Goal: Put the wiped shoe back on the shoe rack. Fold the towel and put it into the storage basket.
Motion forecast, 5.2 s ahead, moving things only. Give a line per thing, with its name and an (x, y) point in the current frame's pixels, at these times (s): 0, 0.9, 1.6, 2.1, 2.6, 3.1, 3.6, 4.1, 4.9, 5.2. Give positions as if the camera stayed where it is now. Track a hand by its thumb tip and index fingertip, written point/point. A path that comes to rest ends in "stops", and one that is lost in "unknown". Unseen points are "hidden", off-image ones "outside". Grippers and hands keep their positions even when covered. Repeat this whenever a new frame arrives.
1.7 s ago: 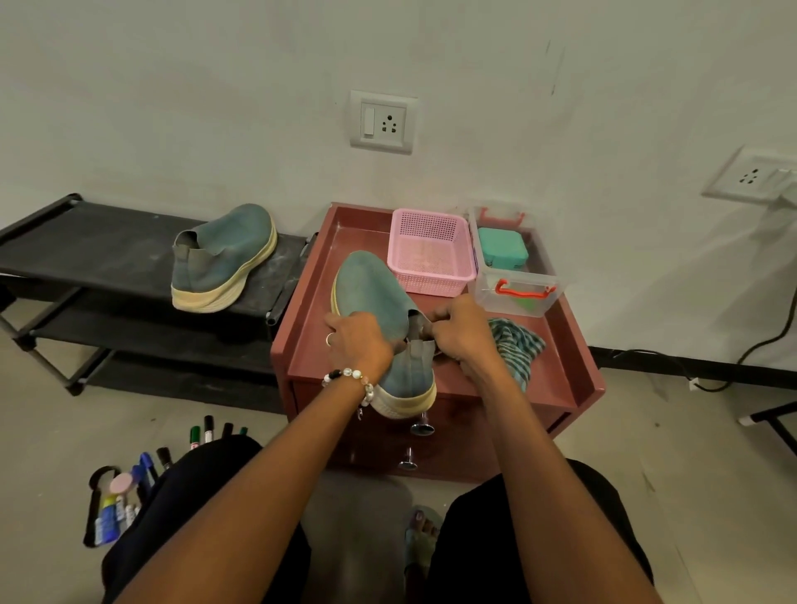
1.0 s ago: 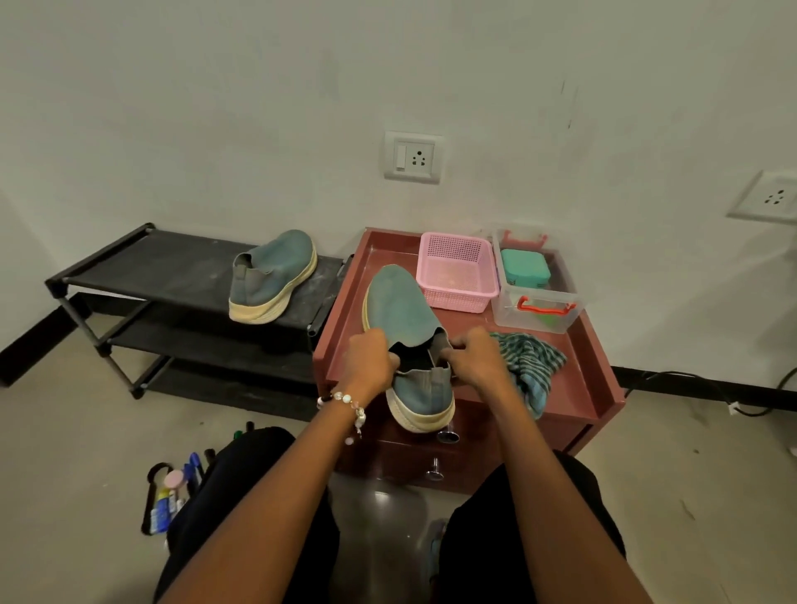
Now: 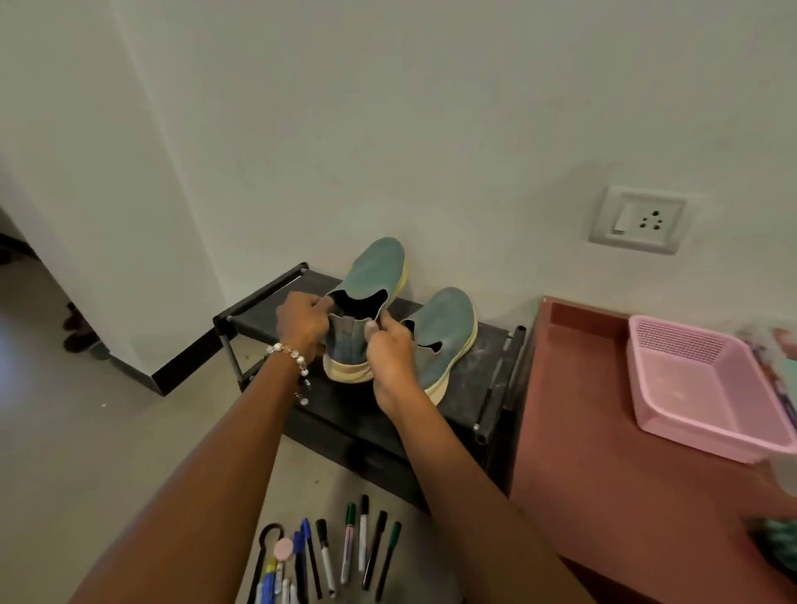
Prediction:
blue-grey slip-on shoe: (366, 305) (378, 331) stops
green checked towel: (777, 543) (777, 543) (744, 527) (653, 475) (669, 469) (656, 491) (682, 484) (635, 496) (649, 458) (650, 465)
left hand: (326, 299)/(324, 323) (440, 353)/(458, 358) (732, 537)/(734, 531) (758, 513)/(733, 455) (729, 496)/(700, 519) (784, 541)/(796, 490) (720, 500)/(699, 478) (712, 472)/(706, 445) (644, 457)/(634, 437) (566, 398)/(576, 384)
right hand: (368, 322)/(365, 307) (548, 429)/(522, 423) outside outside outside outside (791, 523)/outside outside outside outside

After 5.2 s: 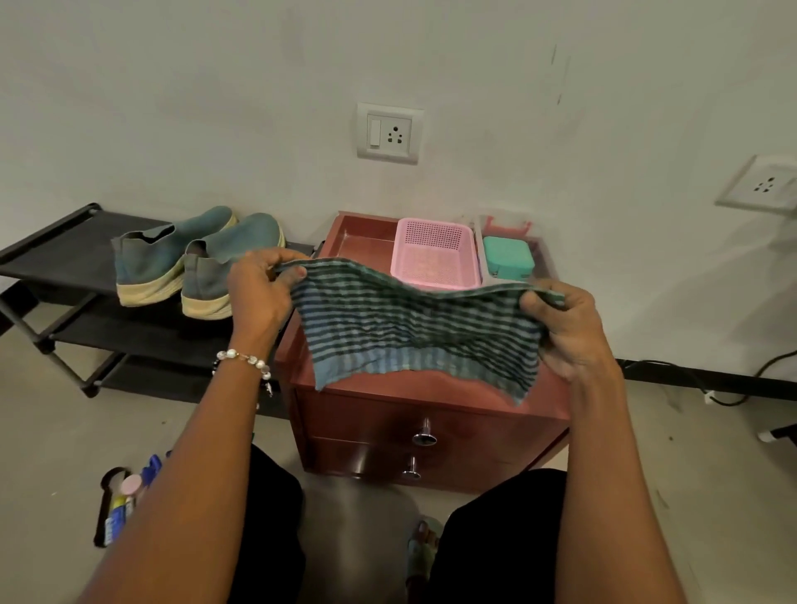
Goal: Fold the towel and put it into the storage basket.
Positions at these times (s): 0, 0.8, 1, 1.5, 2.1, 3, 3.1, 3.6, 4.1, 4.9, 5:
green checked towel: (418, 328) (427, 342) (426, 340) (425, 349) (421, 353) (462, 319) (443, 312) (405, 326) (406, 331) (410, 341) (411, 343)
left hand: (299, 269)/(305, 257) (407, 281)/(408, 250) (410, 299)/(390, 247) (411, 314)/(377, 232) (418, 311)/(393, 216) (402, 315)/(396, 295) (400, 296)/(383, 286) (368, 299)/(359, 283) (348, 241)/(343, 207) (386, 315)/(388, 318) (385, 319)/(385, 317)
right hand: (515, 296)/(512, 292) (431, 306)/(427, 292) (427, 311)/(428, 286) (424, 317)/(427, 295) (425, 312)/(430, 296) (521, 279)/(532, 271) (509, 287)/(521, 277) (461, 303)/(475, 289) (480, 266)/(474, 266) (437, 320)/(436, 303) (440, 321)/(440, 302)

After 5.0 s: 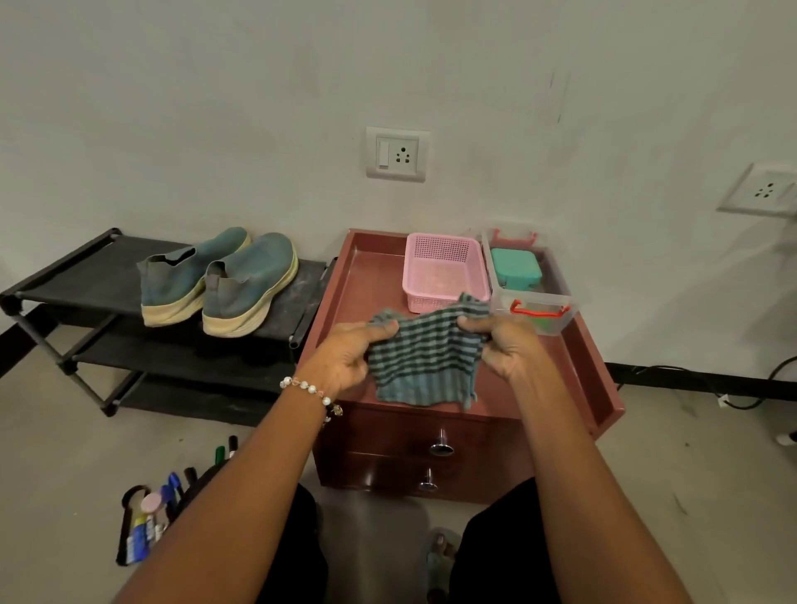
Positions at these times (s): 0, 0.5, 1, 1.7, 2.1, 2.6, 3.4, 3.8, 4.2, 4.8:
green checked towel: (427, 355) (430, 302) (445, 335) (435, 353) (425, 340) (420, 330) (426, 322) (446, 234) (437, 261) (447, 272)
left hand: (402, 333)/(401, 330) (389, 317)/(382, 273) (386, 312)/(399, 304) (426, 361)/(431, 337) (440, 329)/(424, 301) (403, 319)/(404, 301) (410, 316)/(385, 274) (397, 251)/(388, 236) (393, 260)/(390, 249) (432, 365)/(443, 356)
right hand: (455, 332)/(454, 315) (474, 323)/(499, 253) (486, 306)/(486, 292) (445, 326)/(446, 258) (438, 299)/(432, 330) (432, 321)/(450, 290) (427, 313)/(430, 296) (446, 228)/(451, 228) (444, 248)/(450, 253) (464, 359)/(460, 371)

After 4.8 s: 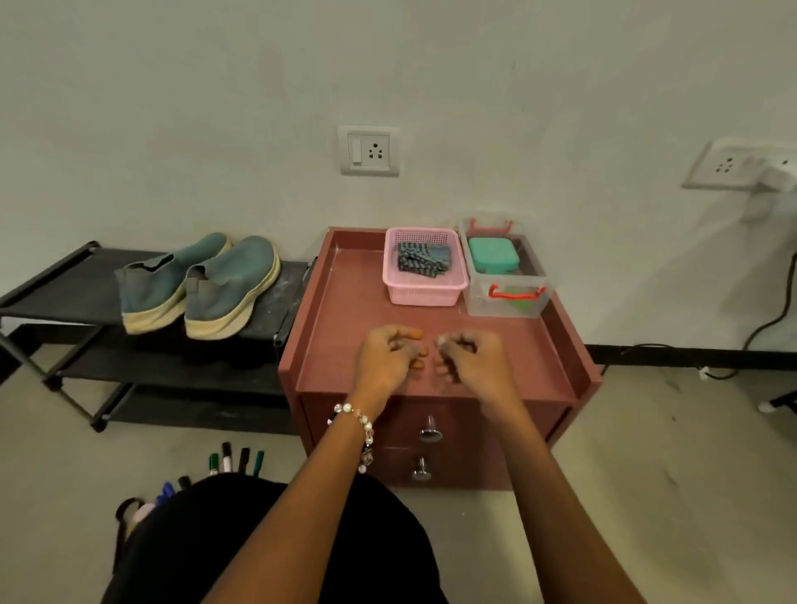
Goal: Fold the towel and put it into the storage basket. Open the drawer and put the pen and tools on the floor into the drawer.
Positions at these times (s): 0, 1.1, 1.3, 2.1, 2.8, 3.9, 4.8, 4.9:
red drawer with metal knob: (430, 423) (436, 474) (436, 481) (445, 448) stops
white marker with black cap and red label: (227, 457) (227, 457) (227, 457) (227, 457) (227, 457) (151, 503) (132, 547) (141, 547)
all-black marker: (243, 461) (243, 461) (243, 461) (243, 461) (238, 477) (122, 496) (105, 450) (103, 444)
white marker with green cap: (213, 465) (213, 465) (213, 465) (213, 465) (213, 465) (213, 465) (141, 535) (147, 533)
white marker with black cap: (186, 483) (186, 483) (186, 483) (186, 483) (186, 483) (186, 483) (182, 500) (187, 499)
left hand: (413, 350)/(422, 341) (388, 448)/(372, 424) (387, 475)/(366, 446) (130, 432)/(135, 438) (163, 500)/(170, 500) (146, 485)/(151, 488) (137, 511)/(143, 521) (140, 513)/(147, 518)
right hand: (443, 342)/(439, 353) (486, 442)/(478, 437) (486, 479)/(490, 483) (205, 441)/(201, 443) (231, 468)/(242, 458) (153, 494)/(161, 490) (183, 513)/(196, 498) (190, 519)/(202, 498)

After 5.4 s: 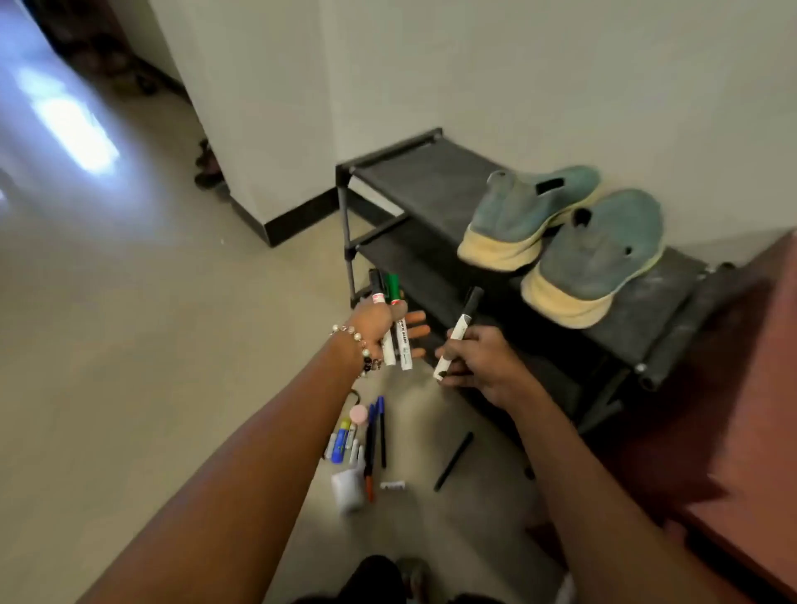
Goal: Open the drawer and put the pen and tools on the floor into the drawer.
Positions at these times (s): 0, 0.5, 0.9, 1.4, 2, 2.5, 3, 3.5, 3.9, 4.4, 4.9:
white marker with black cap and red label: (382, 319) (675, 570) outside outside outside outside outside outside outside outside outside
all-black marker: (390, 326) outside outside outside outside outside outside outside outside outside outside
white marker with green cap: (400, 323) outside outside outside outside outside hidden hidden hidden hidden hidden
white marker with black cap: (458, 333) outside outside outside hidden hidden hidden hidden hidden hidden hidden
left hand: (403, 308)/(408, 306) outside outside outside outside outside outside outside outside outside outside
right hand: (443, 355)/(444, 338) outside outside outside outside outside outside outside outside outside outside

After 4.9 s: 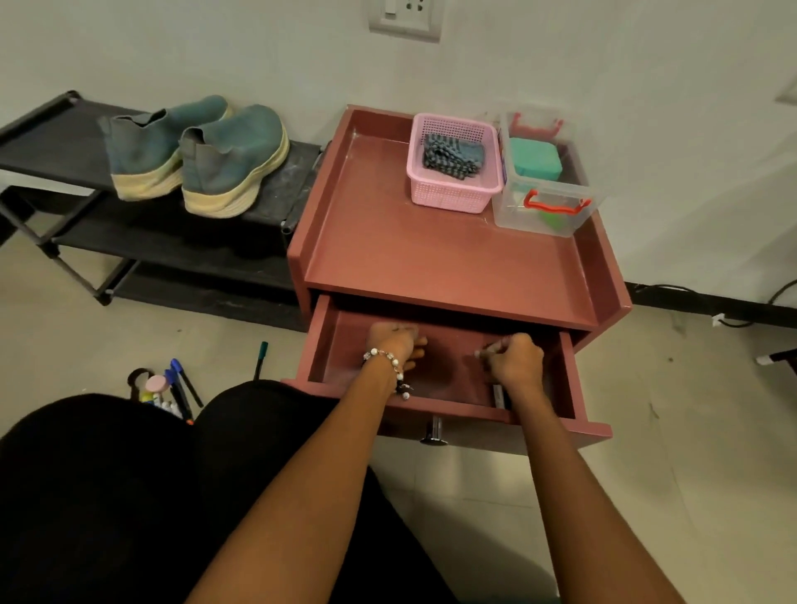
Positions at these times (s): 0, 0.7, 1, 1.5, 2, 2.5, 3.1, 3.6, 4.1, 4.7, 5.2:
pen with green cap: (259, 361) (259, 361) (259, 361) (204, 369) (125, 394) (121, 396) (126, 396) (118, 404) (109, 402) (126, 390) (88, 245)
black pen with blue cap: (187, 382) (187, 382) (187, 382) (187, 382) (184, 381) (184, 369) (133, 391) (124, 399) (114, 396) (130, 384) (86, 244)
black pen with orange cap: (183, 403) (183, 403) (183, 403) (183, 403) (183, 403) (183, 403) (183, 403) (196, 404) (138, 403) (147, 396) (109, 278)
black pen with blue cap: (176, 391) (176, 391) (176, 391) (176, 391) (176, 391) (176, 391) (176, 391) (176, 391) (174, 392) (196, 367) (156, 253)
left hand: (416, 329)/(420, 329) (110, 249)/(118, 251) (134, 338)/(144, 334) (159, 373)/(169, 379) (119, 389)/(139, 395) (132, 388)/(143, 397) (146, 383)/(153, 395) (129, 393)/(144, 399) (133, 390)/(141, 395) (146, 388)/(152, 386) (100, 236)/(119, 253)
right hand: (480, 351)/(486, 356) (186, 283)/(190, 294) (228, 342)/(235, 333) (200, 377)/(204, 367) (189, 394)/(192, 386) (171, 396)/(181, 393) (153, 401)/(161, 399) (192, 405)/(201, 394) (163, 384)/(169, 379) (187, 369)/(187, 361) (144, 258)/(144, 263)

